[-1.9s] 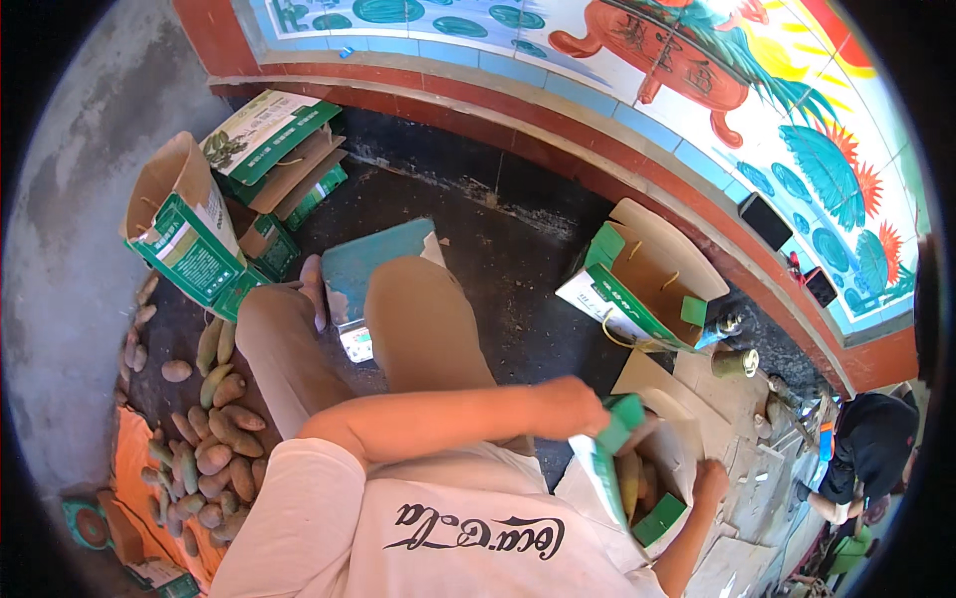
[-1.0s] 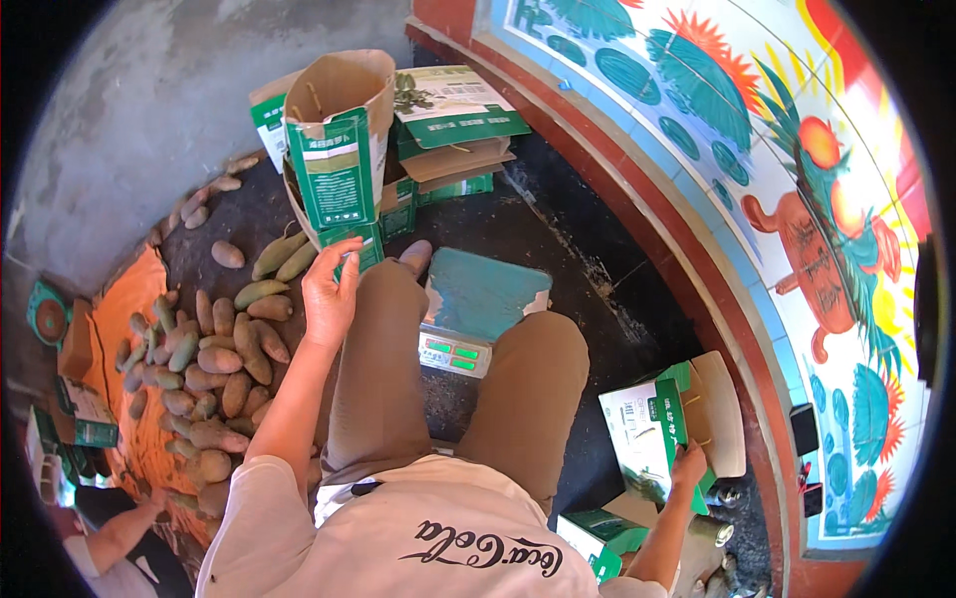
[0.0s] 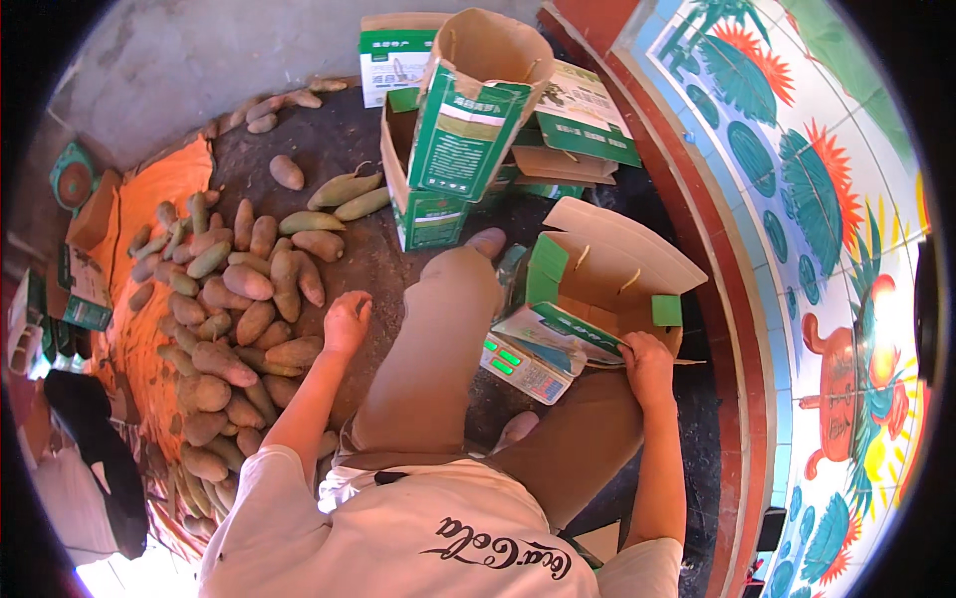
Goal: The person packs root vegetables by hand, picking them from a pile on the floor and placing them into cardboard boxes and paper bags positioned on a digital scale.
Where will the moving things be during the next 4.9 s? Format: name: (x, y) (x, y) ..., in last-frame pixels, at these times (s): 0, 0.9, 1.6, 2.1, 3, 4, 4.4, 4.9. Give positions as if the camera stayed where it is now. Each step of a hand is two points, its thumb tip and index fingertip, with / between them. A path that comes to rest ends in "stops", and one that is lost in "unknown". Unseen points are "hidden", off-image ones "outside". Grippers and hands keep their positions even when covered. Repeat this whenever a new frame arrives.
green and white carton with open flaps: (600, 292) (604, 289) (594, 287) (588, 287) (649, 301) stops
green radish with a thin root: hidden hidden hidden hidden (326, 304) (594, 249) (599, 277) hidden
left hand: (370, 305)/(370, 300) (316, 440)/(309, 428) (291, 427)/(289, 424) (290, 428)/(288, 427) (309, 299)/(312, 308) (542, 212)/(542, 241) (583, 246)/(579, 264) (593, 295)/(588, 309)
right hand: (626, 349)/(633, 348) (696, 371)/(701, 361) (702, 367)/(705, 359) (696, 335)/(696, 326) (602, 332)/(610, 322) (586, 334)/(585, 331) (585, 331)/(580, 327) (581, 326)/(580, 321)

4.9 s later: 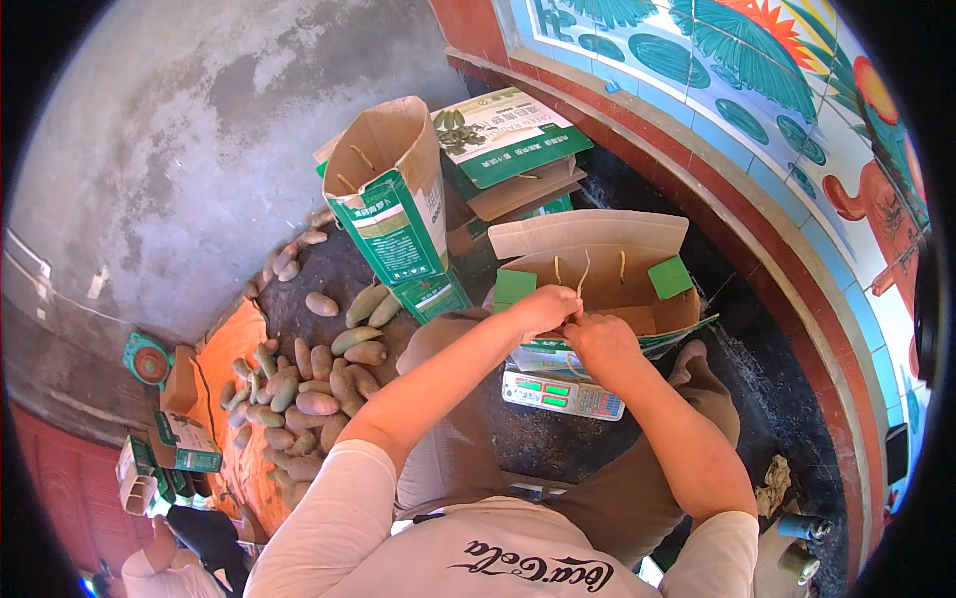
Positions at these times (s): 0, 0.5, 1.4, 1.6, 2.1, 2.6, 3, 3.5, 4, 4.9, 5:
reddish-brown radish: hidden hidden hidden hidden hidden (388, 465) (339, 338) (540, 277) (606, 303) hidden hidden
left hand: (582, 304)/(582, 320) (568, 294)/(573, 299) (395, 506)/(387, 505) (402, 508)/(394, 505) (406, 516)/(397, 509) (403, 473)/(390, 462) (369, 342)/(349, 326) (552, 290)/(536, 260) (498, 281)/(498, 270) (399, 511)/(391, 501) (400, 514)/(393, 502)

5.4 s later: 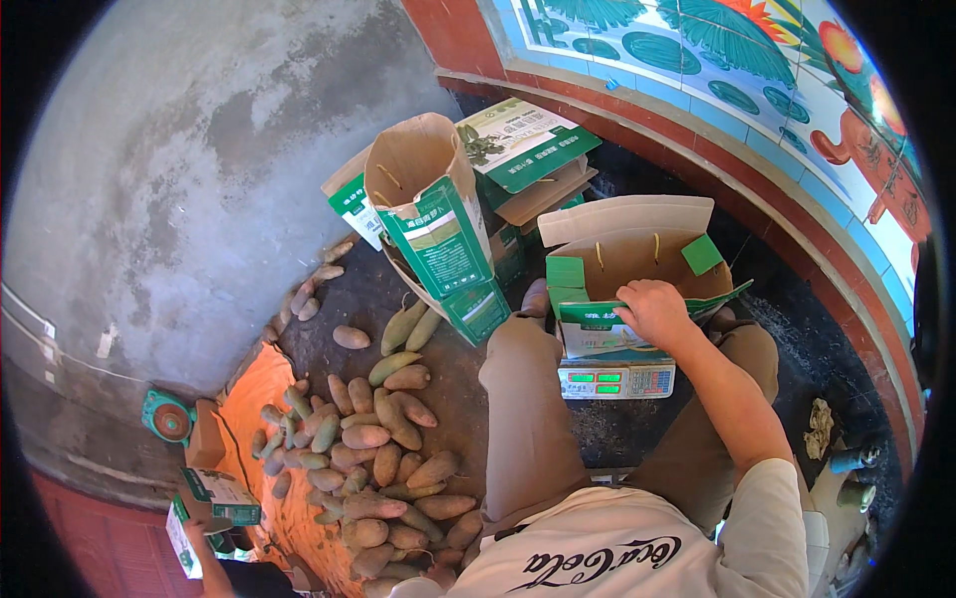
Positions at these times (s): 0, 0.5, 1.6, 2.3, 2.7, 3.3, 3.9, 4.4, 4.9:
long muddy radish: hidden hidden hidden hidden hidden hidden hidden (428, 475) (424, 346)
left hand: (467, 543)/(456, 531) (458, 547)/(448, 532) (457, 542)/(444, 523) (486, 479)/(469, 471) (477, 480)/(463, 469) (478, 469)/(462, 460) (469, 460)/(453, 453) (454, 442)/(437, 437) (416, 372)/(406, 365)
right hand: (623, 315)/(632, 305) (619, 316)/(628, 305) (619, 316)/(628, 305) (622, 322)/(631, 311) (622, 326)/(629, 316) (619, 327)/(618, 310) (720, 483)/(683, 487) (766, 464)/(735, 474) (774, 492)/(740, 498)

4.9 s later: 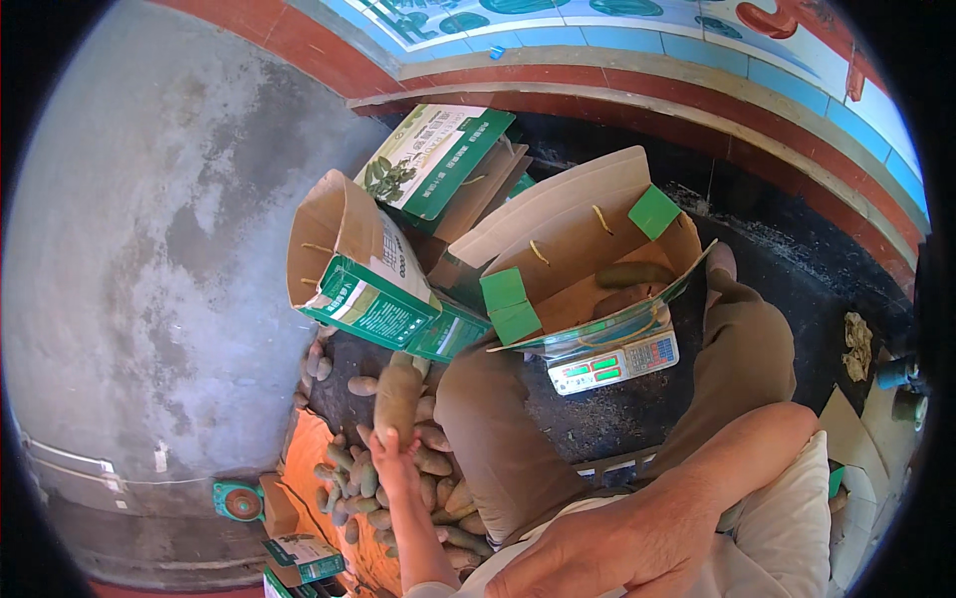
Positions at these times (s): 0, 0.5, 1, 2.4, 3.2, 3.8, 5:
long muddy radish: (397, 401) (440, 313) (529, 289) hidden hidden hidden hidden
left hand: (394, 429)/(389, 421) (414, 353)/(410, 330) (517, 305)/(503, 286) (518, 511)/(513, 509) (531, 514)/(522, 509) (542, 520)/(539, 517) (497, 319)/(475, 288)
right hand: outside outside outside (578, 340)/(577, 334) (578, 335)/(578, 327) (585, 331)/(586, 325) (544, 329)/(527, 271)

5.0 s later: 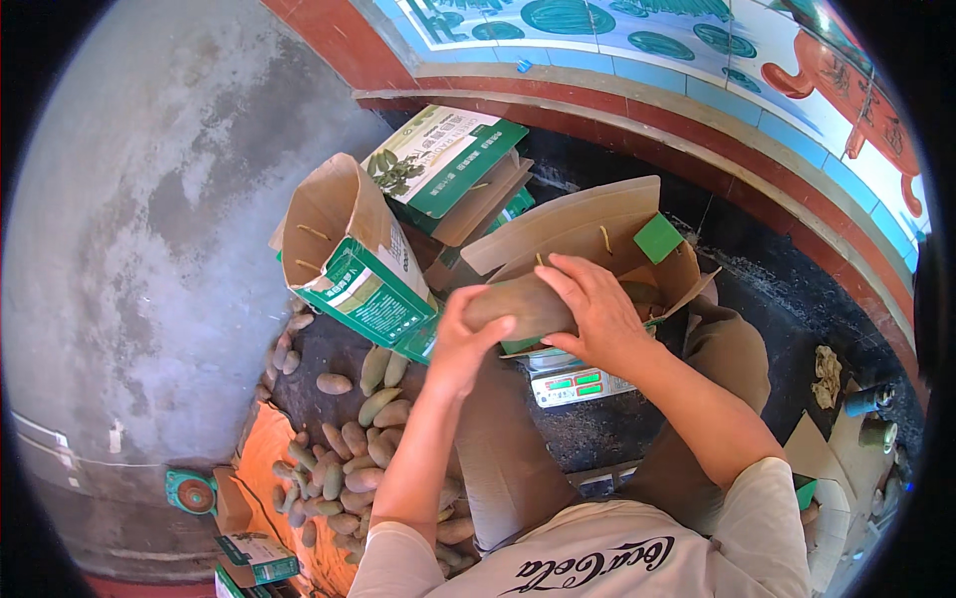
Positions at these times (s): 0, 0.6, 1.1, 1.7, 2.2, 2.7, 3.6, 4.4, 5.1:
green and white carton with open flaps: (590, 262) (581, 268) (579, 281) (559, 288) (565, 290) (578, 282) (593, 262) (589, 276) (579, 277)
thick brown radish: (520, 306) (581, 290) stops
plump muddy radish: hidden hidden hidden hidden hidden (445, 474) (523, 317) (558, 310) (579, 306)
left hand: (512, 321)/(489, 289) (428, 423)/(416, 413) (491, 551)/(478, 542) (522, 580)/(512, 567) (526, 570)/(513, 556) (465, 482)/(437, 466) (540, 340)/(503, 292) (393, 434)/(388, 426) (474, 522)/(469, 518)
right hand: (557, 335)/(553, 276) (563, 338)/(570, 317) (562, 348)/(577, 325) (565, 342)/(575, 321) (568, 336)/(580, 320) (561, 348)/(581, 337) (563, 350)/(548, 291) (560, 352)/(571, 327) (579, 346)/(582, 332)

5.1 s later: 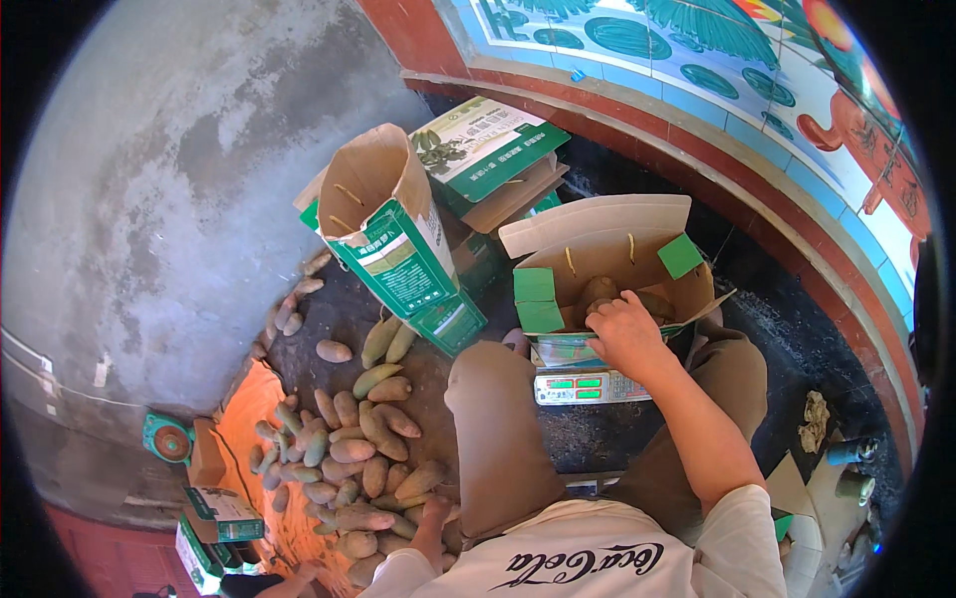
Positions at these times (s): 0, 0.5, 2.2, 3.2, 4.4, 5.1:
green and white carton with open flaps: (609, 278) (604, 282) (595, 285) (619, 281) (598, 284) (590, 283)
oval brown radish: hidden hidden hidden (550, 282) (604, 317) (604, 317)

